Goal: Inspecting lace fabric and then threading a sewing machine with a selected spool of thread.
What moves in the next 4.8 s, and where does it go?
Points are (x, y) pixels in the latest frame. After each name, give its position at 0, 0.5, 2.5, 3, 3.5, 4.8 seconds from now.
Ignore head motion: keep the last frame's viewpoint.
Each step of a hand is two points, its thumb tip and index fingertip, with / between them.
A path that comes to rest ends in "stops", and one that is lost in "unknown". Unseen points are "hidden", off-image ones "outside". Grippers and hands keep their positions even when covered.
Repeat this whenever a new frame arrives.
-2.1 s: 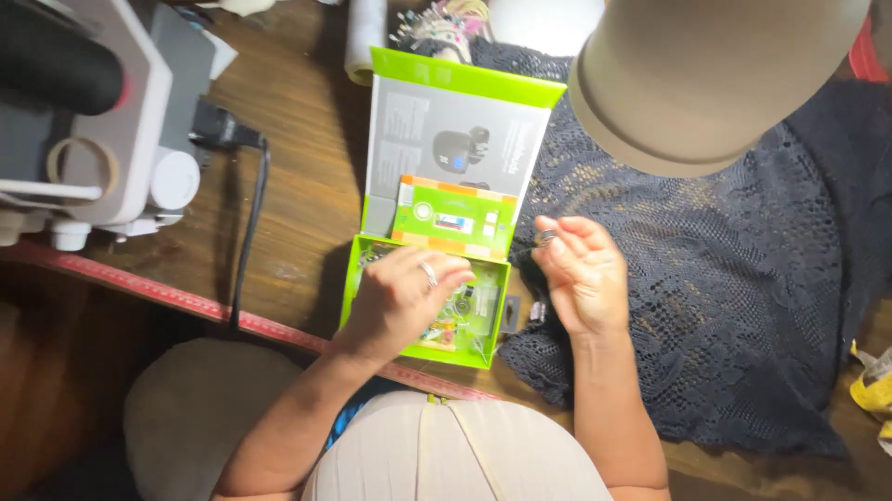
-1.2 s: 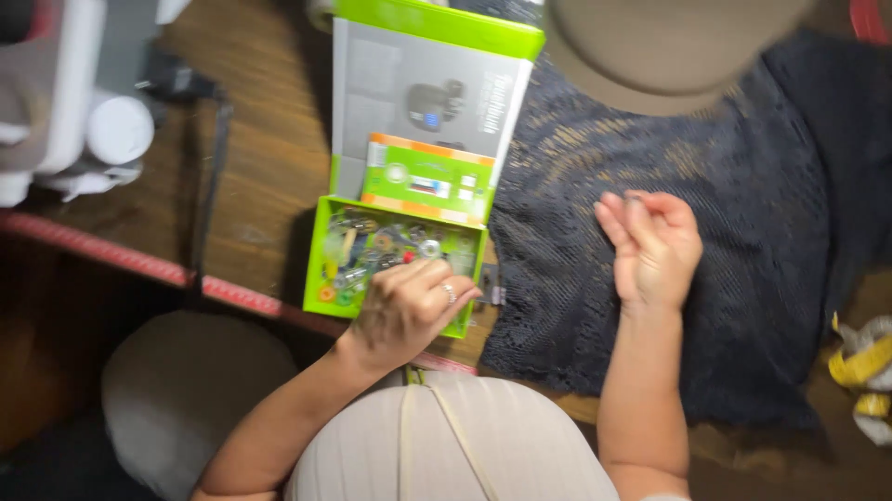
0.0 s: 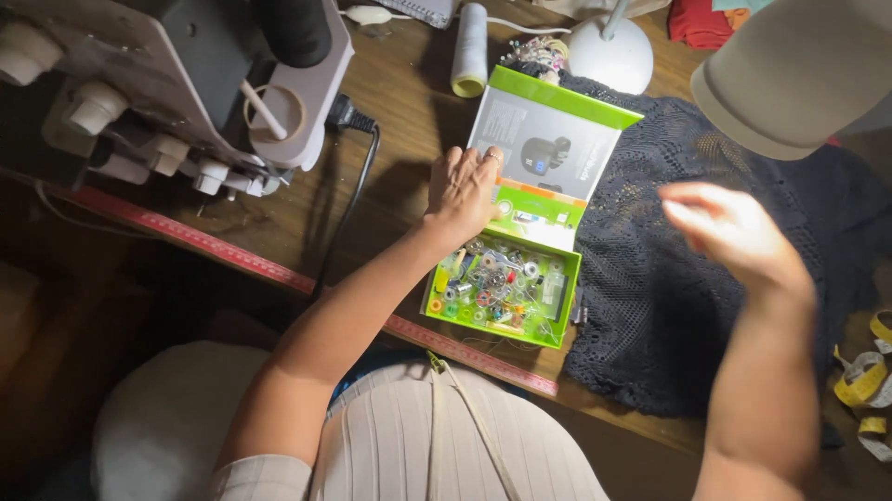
green and orange packet: (532, 214) (525, 261) (396, 296) stops
left hand: (504, 220)/(495, 170) (485, 235)/(489, 211) outside unknown

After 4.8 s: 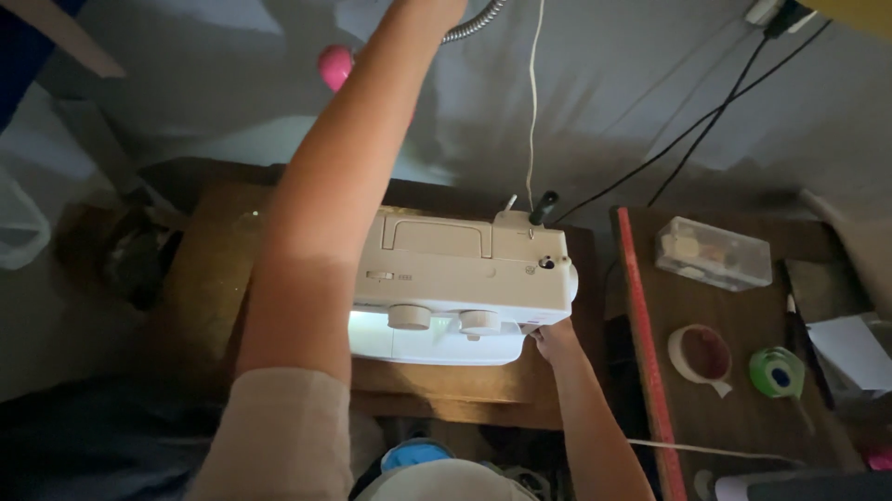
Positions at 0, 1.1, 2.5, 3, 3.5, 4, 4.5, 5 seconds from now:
slim dark green thread spool: (544, 207) (582, 176) outside outside outside outside outside outside
left hand: (480, 48)/(461, 19) (546, 214)/(549, 155) outside outside outside outside outside outside
right hand: (538, 295)/(529, 296) (593, 177)/(598, 167) outside outside outside outside outside outside

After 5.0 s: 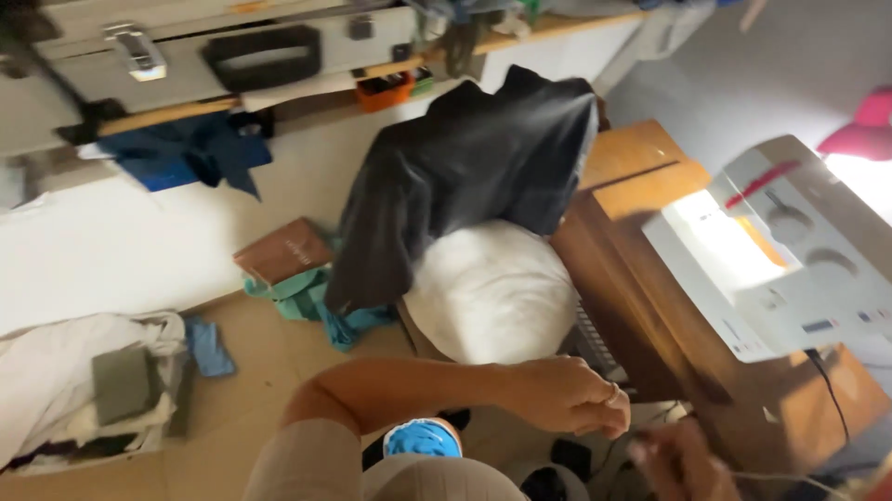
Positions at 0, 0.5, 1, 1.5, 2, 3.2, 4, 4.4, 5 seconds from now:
slim dark green thread spool: (644, 443) (595, 355) (428, 240) (299, 170) hidden hidden hidden hidden hidden
navy thread cone with yellow core: hidden hidden outside outside outside outside outside (475, 112) (487, 227)
aluminum case with flat beige lid: (251, 49) (251, 49) (251, 49) (251, 49) (251, 49) outside outside stops
left hand: (612, 418)/(613, 435) (520, 358)/(525, 373) (360, 232)/(375, 259) (283, 175)/(309, 159) (185, 116)/(173, 94) (201, 75)/(201, 72) outside (435, 164)/(425, 98) (467, 266)/(457, 210)
right hand: (647, 452)/(650, 437) (592, 378)/(597, 355) (448, 249)/(447, 242) (324, 173)/(322, 158) (326, 9)/(302, 19) outside (266, 115)/(246, 109) (500, 171)/(506, 151) (540, 245)/(531, 265)

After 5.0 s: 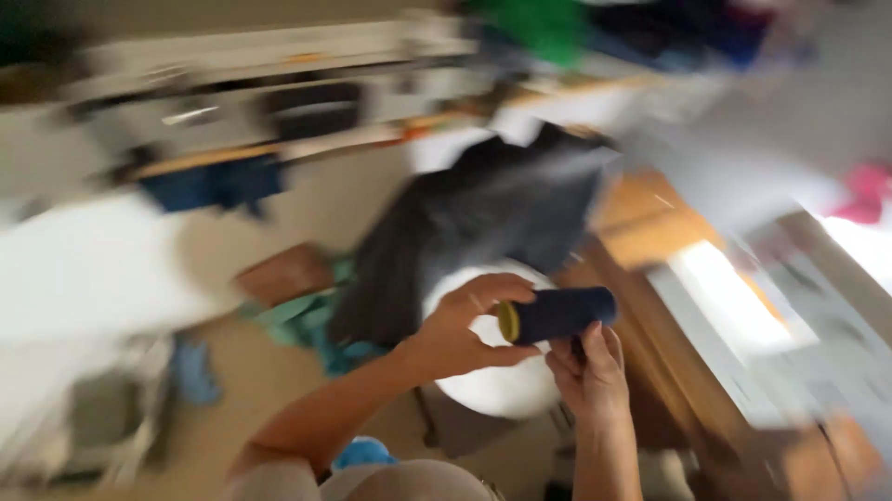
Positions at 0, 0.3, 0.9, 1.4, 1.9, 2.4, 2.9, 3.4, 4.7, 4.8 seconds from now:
navy thread cone with yellow core: (557, 315) (254, 267) outside outside hidden hidden hidden hidden hidden hidden
left hand: (534, 351)/(528, 295) (271, 311)/(217, 272) outside outside outside outside outside outside outside outside
right hand: (594, 324)/(580, 341) (405, 273)/(385, 271) outside outside (114, 196)/(115, 168) outside outside outside outside outside

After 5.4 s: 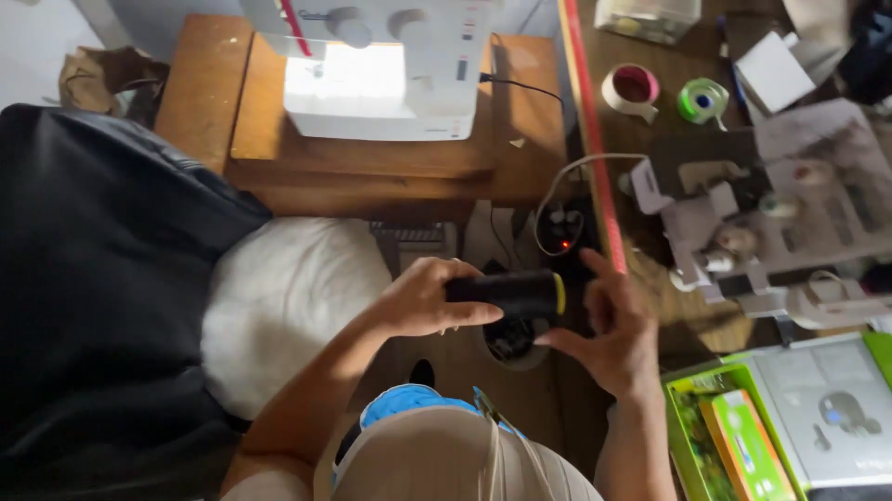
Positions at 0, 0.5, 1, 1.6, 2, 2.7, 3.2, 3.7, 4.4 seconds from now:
black thread cone with yellow core: (507, 294) (519, 225) (568, 217) (715, 408) outside outside outside outside outside
left hand: (492, 319)/(488, 294) (510, 243)/(500, 231) (567, 251)/(550, 188) (728, 397)/(732, 376) outside outside outside outside outside
right hand: (547, 338)/(591, 266) (554, 257)/(515, 264) (608, 240)/(546, 275) (688, 437)/(701, 444) outside outside outside outside outside

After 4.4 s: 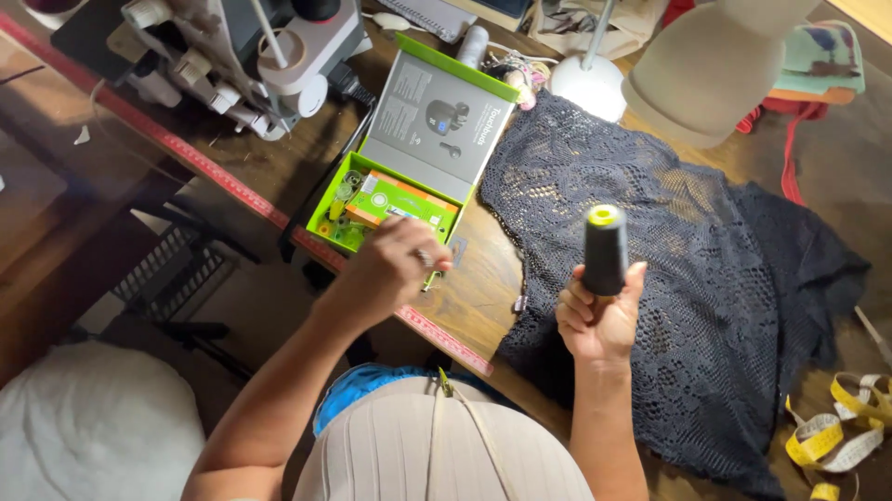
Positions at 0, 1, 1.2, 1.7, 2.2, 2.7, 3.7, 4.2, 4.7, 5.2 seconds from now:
black thread cone with yellow core: (604, 250) (49, 228) outside outside outside outside outside hidden hidden hidden
left hand: (452, 265)/(441, 267) outside outside outside outside outside outside outside outside outside
right hand: (644, 266)/(577, 271) (83, 208)/(44, 258) outside outside outside outside outside outside outside outside

